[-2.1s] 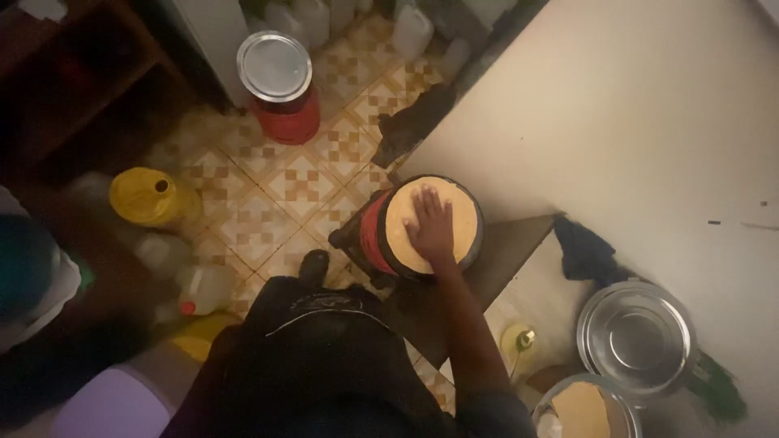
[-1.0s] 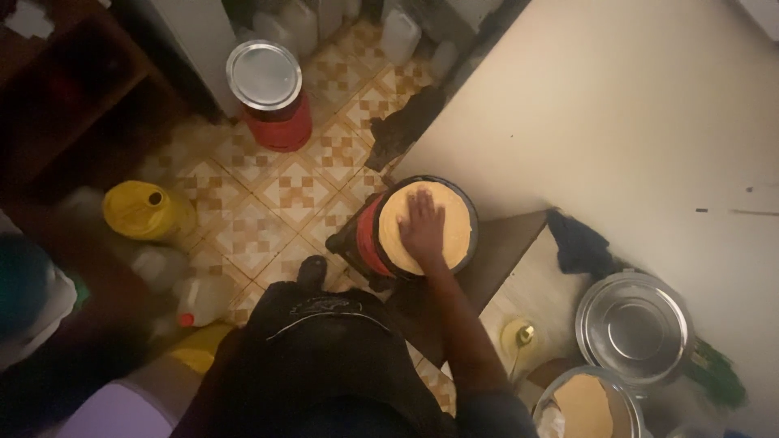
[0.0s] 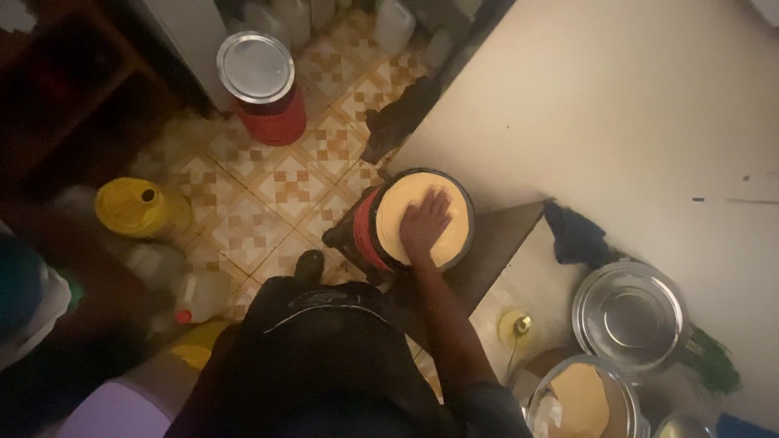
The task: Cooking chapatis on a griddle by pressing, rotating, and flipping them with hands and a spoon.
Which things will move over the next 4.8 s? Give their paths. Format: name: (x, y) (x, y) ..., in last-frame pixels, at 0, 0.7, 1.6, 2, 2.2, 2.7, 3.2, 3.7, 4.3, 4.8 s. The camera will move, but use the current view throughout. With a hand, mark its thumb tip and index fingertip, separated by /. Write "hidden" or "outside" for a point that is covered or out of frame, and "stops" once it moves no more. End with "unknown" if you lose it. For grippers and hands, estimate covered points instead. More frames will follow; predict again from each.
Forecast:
right hand: (411, 204)/(433, 189) (391, 215)/(405, 191) (407, 210)/(429, 191) (408, 206)/(433, 193) (399, 208)/(419, 192) (405, 208)/(422, 190) (408, 202)/(438, 193) (409, 215)/(429, 192) (412, 207)/(431, 189) (401, 212)/(414, 191)

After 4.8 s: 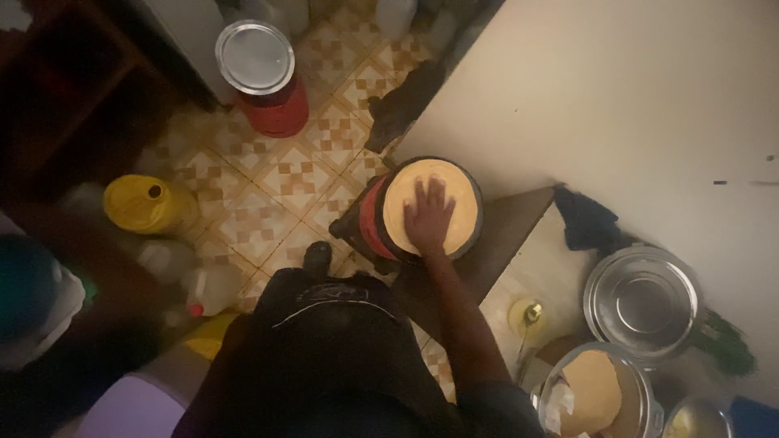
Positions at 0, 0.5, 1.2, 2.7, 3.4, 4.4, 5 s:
metal spoon: (527, 326) (527, 326) (527, 326) (525, 355) (482, 254) (478, 263) (471, 257)
left hand: (263, 323)/(263, 327) (263, 324)/(259, 330) (260, 320)/(254, 326) (422, 239)/(441, 217) (427, 236)/(442, 219) (436, 240)/(442, 201) (451, 205)/(456, 196)
right hand: (406, 202)/(418, 179) (410, 200)/(425, 178) (406, 199)/(428, 177) (524, 359)/(515, 362) (488, 279)/(477, 274) (477, 285)/(469, 286) (480, 252)/(459, 254)

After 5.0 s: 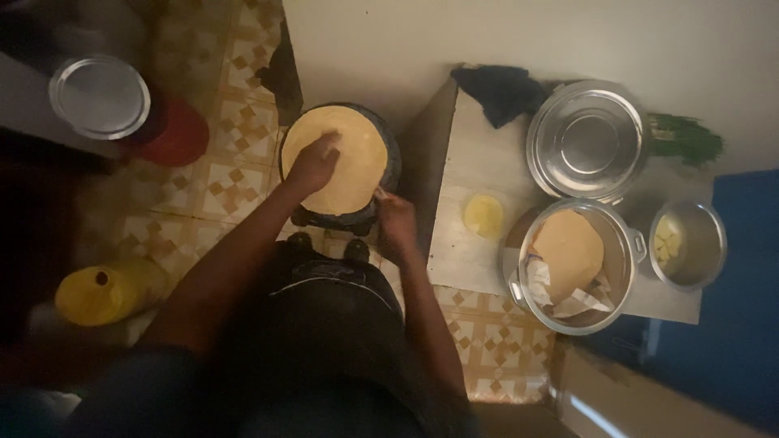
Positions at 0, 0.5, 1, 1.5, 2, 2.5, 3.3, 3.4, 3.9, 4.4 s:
round chapati: (335, 159) (297, 157) (332, 157) (332, 158) (298, 149) (334, 158) (308, 159) (292, 157) (332, 156) (333, 157)
metal spoon: (380, 192) (324, 182) (397, 187) (393, 186) (337, 169) (402, 180) (345, 185) (327, 177) (394, 179) (388, 190)
left hand: (336, 150)/(340, 137) (280, 171)/(297, 164) (349, 186)/(329, 148) (336, 181)/(344, 153) (316, 166)/(325, 159) (351, 188)/(338, 152) (304, 158)/(322, 154) (304, 172)/(323, 169) (346, 190)/(322, 152) (336, 174)/(336, 143)
right hand: (377, 186)/(362, 196) (328, 227)/(334, 201) (407, 212)/(400, 220) (403, 193)/(397, 192) (338, 217)/(347, 191) (412, 204)/(404, 205) (352, 203)/(351, 198) (339, 219)/(341, 195) (409, 203)/(404, 200) (395, 214)/(391, 194)

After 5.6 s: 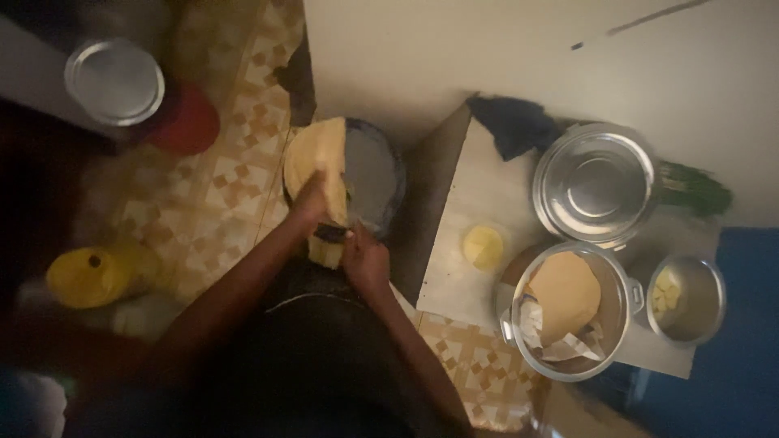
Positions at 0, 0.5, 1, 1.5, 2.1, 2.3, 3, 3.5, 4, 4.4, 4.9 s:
round chapati: (316, 165) (341, 176) (315, 171) hidden hidden hidden hidden (275, 206) (275, 206) (275, 206) hidden
round chapati: hidden hidden (338, 172) (340, 180) (340, 180) (340, 180) (337, 181) (346, 175) (338, 182) (353, 160) (324, 182)
metal spoon: (349, 209) (395, 219) (342, 191) (356, 211) (294, 236) (290, 232) (303, 236) (343, 240) (361, 220) (343, 219) (317, 217)
left hand: (310, 172)/(318, 174) (352, 195)/(351, 172) (321, 153)/(342, 153) (233, 203)/(225, 189) (193, 223)/(212, 213) (203, 226)/(221, 220) (295, 188)/(279, 171) (300, 180)/(280, 157) (168, 215)/(170, 210) (185, 221)/(192, 215) (240, 207)/(247, 201)
right hand: (349, 235)/(356, 219) (413, 232)/(403, 235) (339, 226)/(343, 217) (360, 251)/(368, 240) (314, 250)/(318, 260) (306, 247)/(307, 246) (310, 255)/(311, 259) (343, 246)/(340, 242) (365, 225)/(358, 231) (368, 219)/(363, 232) (318, 252)/(324, 256)

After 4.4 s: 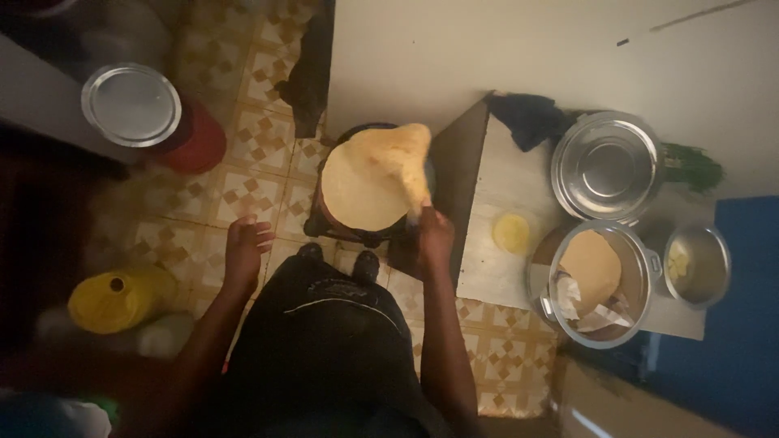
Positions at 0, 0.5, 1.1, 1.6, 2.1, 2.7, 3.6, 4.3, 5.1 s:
round chapati: (396, 156) (365, 179) (369, 177) (382, 176) (370, 182) (368, 182) (366, 179) (387, 175) (370, 184)
metal spoon: (392, 211) (370, 210) (431, 214) (451, 221) (525, 240) (494, 220) hidden (437, 228) (516, 239)
left hand: (251, 223)/(253, 218) (299, 207)/(299, 202) (380, 206)/(365, 168) (392, 201)/(390, 167) (382, 209)/(386, 168) (364, 202)/(374, 180) (379, 184)/(385, 179) (411, 199)/(392, 179) (378, 205)/(387, 175)
right hand: (426, 206)/(421, 218) (374, 243)/(380, 246) (433, 231)/(427, 229) (458, 244)/(448, 239) (531, 264)/(532, 261) (514, 253)/(513, 243) (404, 214)/(397, 213) (462, 233)/(454, 234) (532, 268)/(531, 261)

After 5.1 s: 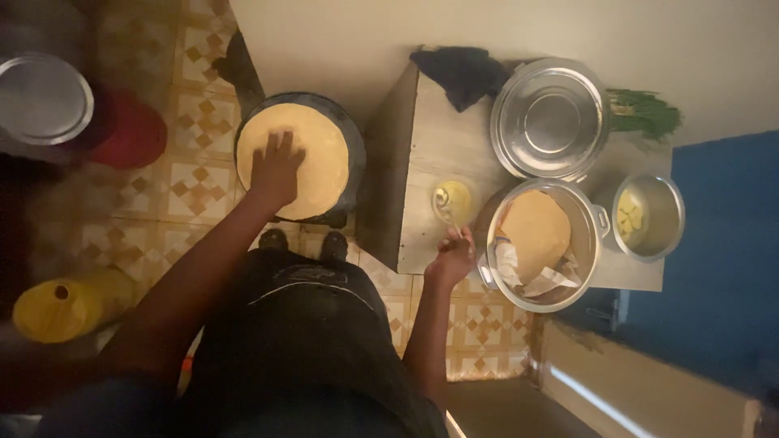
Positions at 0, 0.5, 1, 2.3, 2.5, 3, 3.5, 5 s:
metal spoon: (447, 208) (402, 178) (349, 192) (365, 206) (365, 203) (330, 195) (366, 195) (372, 197)
left hand: (295, 184)/(301, 151) (295, 195)/(299, 156) (296, 173)/(291, 154) (296, 172)/(305, 135) (314, 191)/(300, 148) (305, 164)/(306, 161) (304, 194)/(289, 157) (318, 190)/(308, 144)
right hand: (462, 238)/(464, 230) (432, 220)/(426, 208) (376, 191)/(370, 187) (392, 217)/(386, 213) (390, 215)/(384, 210) (349, 198)/(339, 197) (388, 205)/(386, 199) (394, 210)/(389, 206)

